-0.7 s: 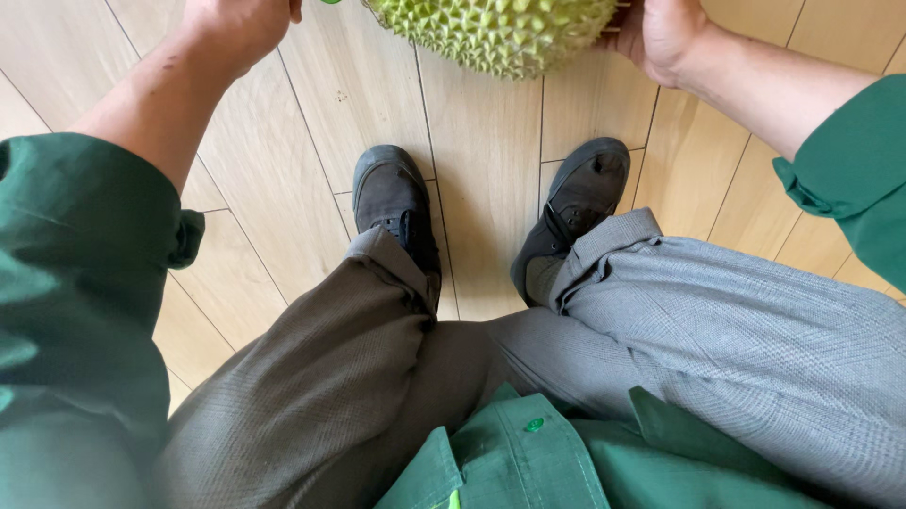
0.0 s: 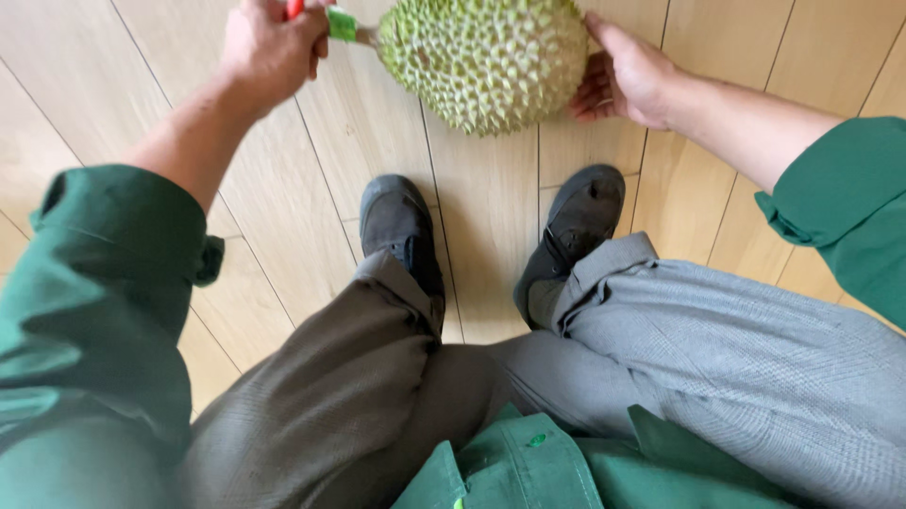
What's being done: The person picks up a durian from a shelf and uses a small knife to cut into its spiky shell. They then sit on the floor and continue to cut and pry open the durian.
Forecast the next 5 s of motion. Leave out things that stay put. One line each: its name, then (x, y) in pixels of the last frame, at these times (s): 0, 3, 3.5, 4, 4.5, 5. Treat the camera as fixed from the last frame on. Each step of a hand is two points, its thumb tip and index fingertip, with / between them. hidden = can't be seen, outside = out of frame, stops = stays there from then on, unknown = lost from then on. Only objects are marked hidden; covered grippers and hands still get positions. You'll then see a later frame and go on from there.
pale grey-green durian: (483, 54) hidden (339, 14) stops
bright green durian: hidden outside (692, 203) (640, 203) (587, 178) (575, 134)
small red-handled knife: (294, 9) hidden (610, 203) (577, 110) (541, 40) (548, 7)
left hand: (323, 7)/(329, 24) outside (654, 188)/(676, 170) (594, 123)/(615, 95) (549, 71)/(569, 45) (571, 31)/outside

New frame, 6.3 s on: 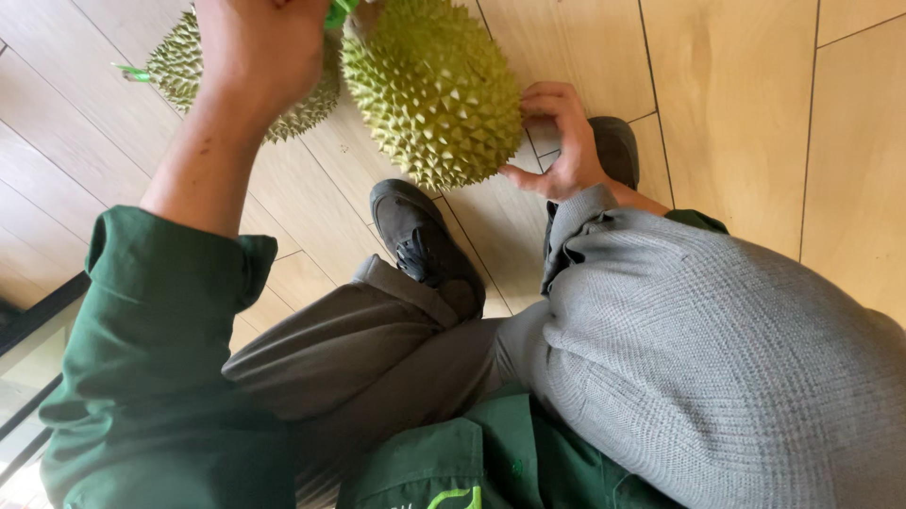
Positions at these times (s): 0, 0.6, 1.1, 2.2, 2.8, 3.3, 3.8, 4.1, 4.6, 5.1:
bright green durian: (432, 91) (491, 87) (481, 112) outside (488, 13) outside outside outside outside outside
small red-handled knife: hidden (423, 292) (427, 324) hidden hidden outside outside outside outside outside
left hand: outside (444, 214)/(457, 203) (424, 271)/(430, 258) unknown
right hand: (504, 159)/(526, 103) (576, 102)/(579, 77) (556, 108)/(566, 91) outside outside outside outside outside outside outside

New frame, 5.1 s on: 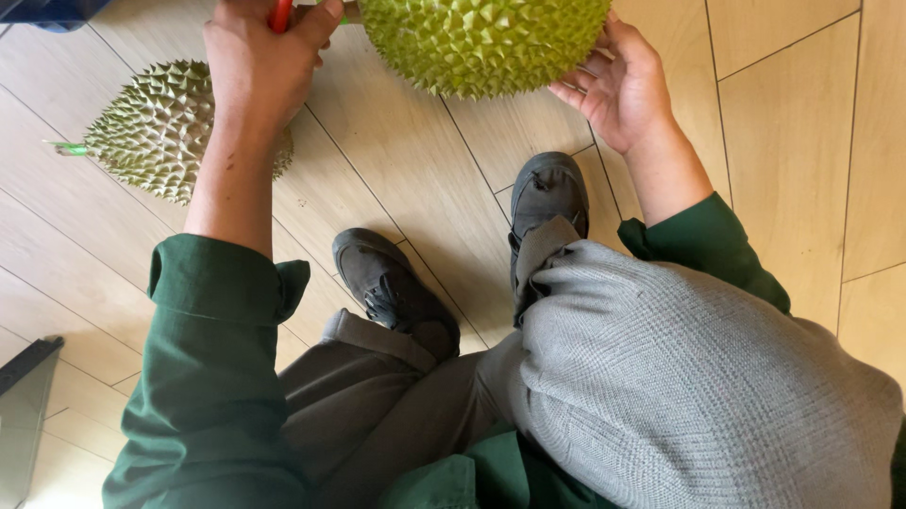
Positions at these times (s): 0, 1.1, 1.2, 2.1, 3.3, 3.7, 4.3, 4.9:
bright green durian: (484, 31) (471, 23) (467, 27) (480, 32) (454, 85) (471, 97) (490, 101) (468, 110)
small red-handled knife: (282, 14) (274, 16) (272, 21) hidden (322, 97) (359, 122) (434, 174) (436, 171)
left hand: (335, 3)/(319, 15) outside/(278, 20) (313, 8)/(281, 26) (317, 26)/(287, 27) (348, 116)/(303, 146) (318, 83)/(315, 74) (421, 248)/(414, 181) (432, 245)/(419, 174)
right hand: (620, 22)/(575, 23) (605, 15)/(586, 4) (606, 4)/(588, 6) outside (486, 110)/(495, 54) (494, 136)/(510, 88) (492, 151)/(510, 115) (486, 173)/(481, 125)

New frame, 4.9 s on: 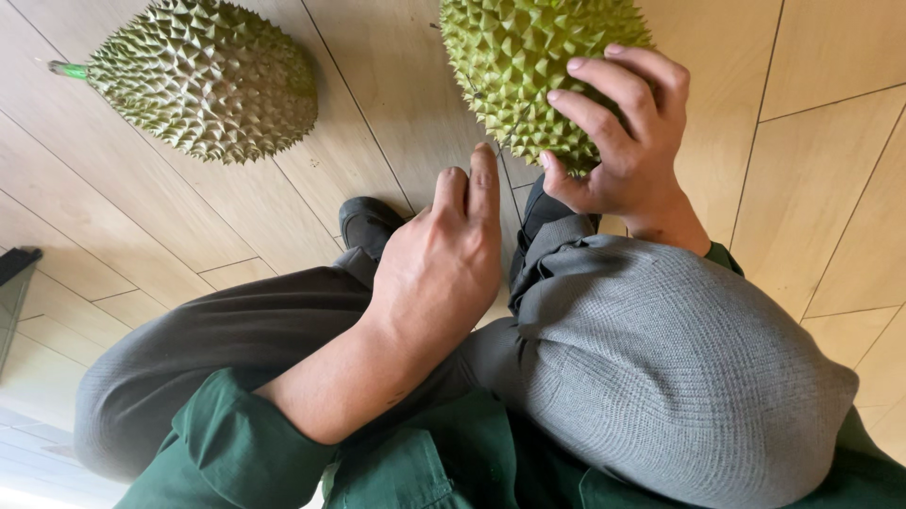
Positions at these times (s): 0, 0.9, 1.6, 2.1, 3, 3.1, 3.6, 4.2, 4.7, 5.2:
bright green durian: (545, 71) (545, 68) (542, 57) (531, 61) (540, 54) (540, 48) (542, 38) (544, 54) (545, 52) (533, 44)
small red-handled knife: (497, 147) (508, 149) (502, 145) (497, 145) (510, 155) (505, 154) (504, 175) (498, 165) (503, 159) (501, 148)
left hand: (475, 231)/(476, 147) (474, 250)/(476, 178) (477, 232)/(465, 175) (481, 230)/(463, 199) (489, 231)/(474, 199) (488, 239)/(471, 206) (484, 254)/(465, 201) (483, 255)/(471, 179) (480, 255)/(471, 175) (482, 231)/(467, 181)
right hand: (547, 152)/(557, 93) (540, 150)/(554, 98) (532, 145)/(543, 99) (522, 153)/(529, 108) (533, 150)/(538, 121) (532, 155)/(533, 124) (525, 151)/(537, 118) (538, 143)/(553, 107) (539, 145)/(555, 105) (527, 146)/(535, 110)

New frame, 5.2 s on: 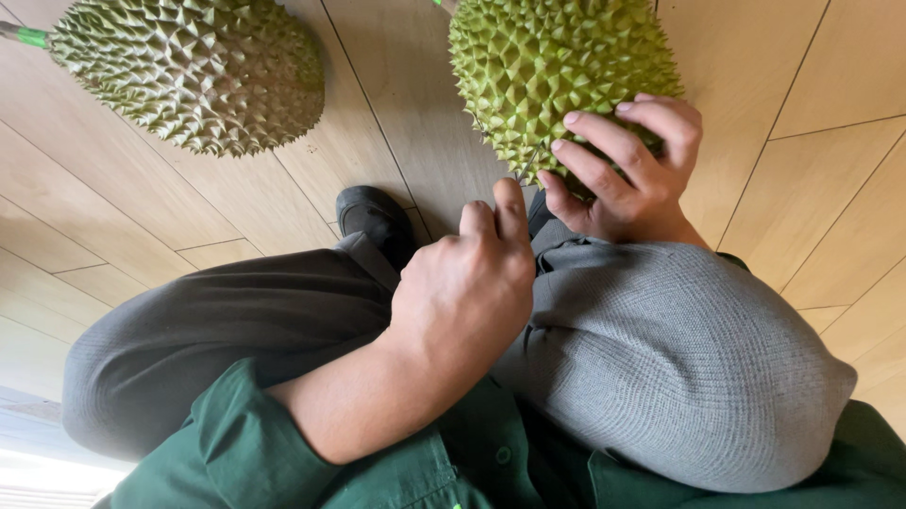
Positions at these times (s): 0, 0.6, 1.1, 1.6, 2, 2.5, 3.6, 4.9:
bright green durian: (563, 81) (567, 77) (538, 56) (529, 50) (514, 61) (518, 61) (728, 204) outside
small red-handled knife: (524, 175) (520, 188) (498, 165) (482, 149) (470, 157) (471, 161) (542, 132) (564, 102)
left hand: (497, 252)/(487, 202) (505, 250)/(490, 202) (476, 252)/(469, 183) (462, 238)/(449, 165) (452, 242)/(439, 171) (454, 245)/(442, 170) (500, 160)/(526, 104) (532, 191)/(530, 111)
right hand: (546, 174)/(558, 142) (542, 178)/(555, 148) (541, 133)/(557, 104) (531, 109)/(544, 84) (513, 118)/(524, 87) (518, 123)/(530, 94) (654, 233)/(686, 208) (608, 53)/(631, 30)

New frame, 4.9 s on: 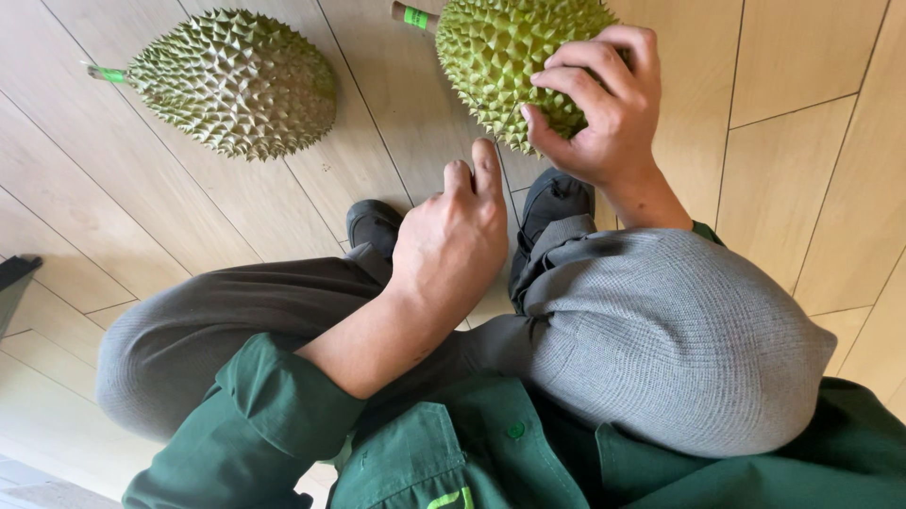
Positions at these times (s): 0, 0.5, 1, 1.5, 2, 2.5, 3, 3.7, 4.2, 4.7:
bright green durian: (527, 64) (517, 41) (509, 51) (502, 51) (504, 54) (506, 48) (504, 41) (503, 30) (520, 43) (530, 52)
small red-handled knife: (500, 136) (495, 115) (487, 121) (480, 119) (484, 127) (488, 121) (483, 117) (483, 117) (465, 87) hidden
left hand: (484, 206)/(474, 143) (485, 195)/(471, 141) (479, 202)/(464, 145) (475, 189)/(453, 130) (475, 188)/(450, 140) (485, 161)/(467, 138) (482, 167)/(461, 135) (484, 167)/(462, 133) (459, 159)/(442, 107) (455, 145)/(454, 117)
right hand: (535, 102)/(545, 84) (527, 80)/(534, 55) (518, 88)/(525, 64) (512, 90)/(517, 72) (505, 107)/(506, 90) (499, 109)/(503, 95) (496, 102)/(505, 86) (499, 82)/(512, 66) (520, 74)/(531, 55) (524, 97)/(542, 88)

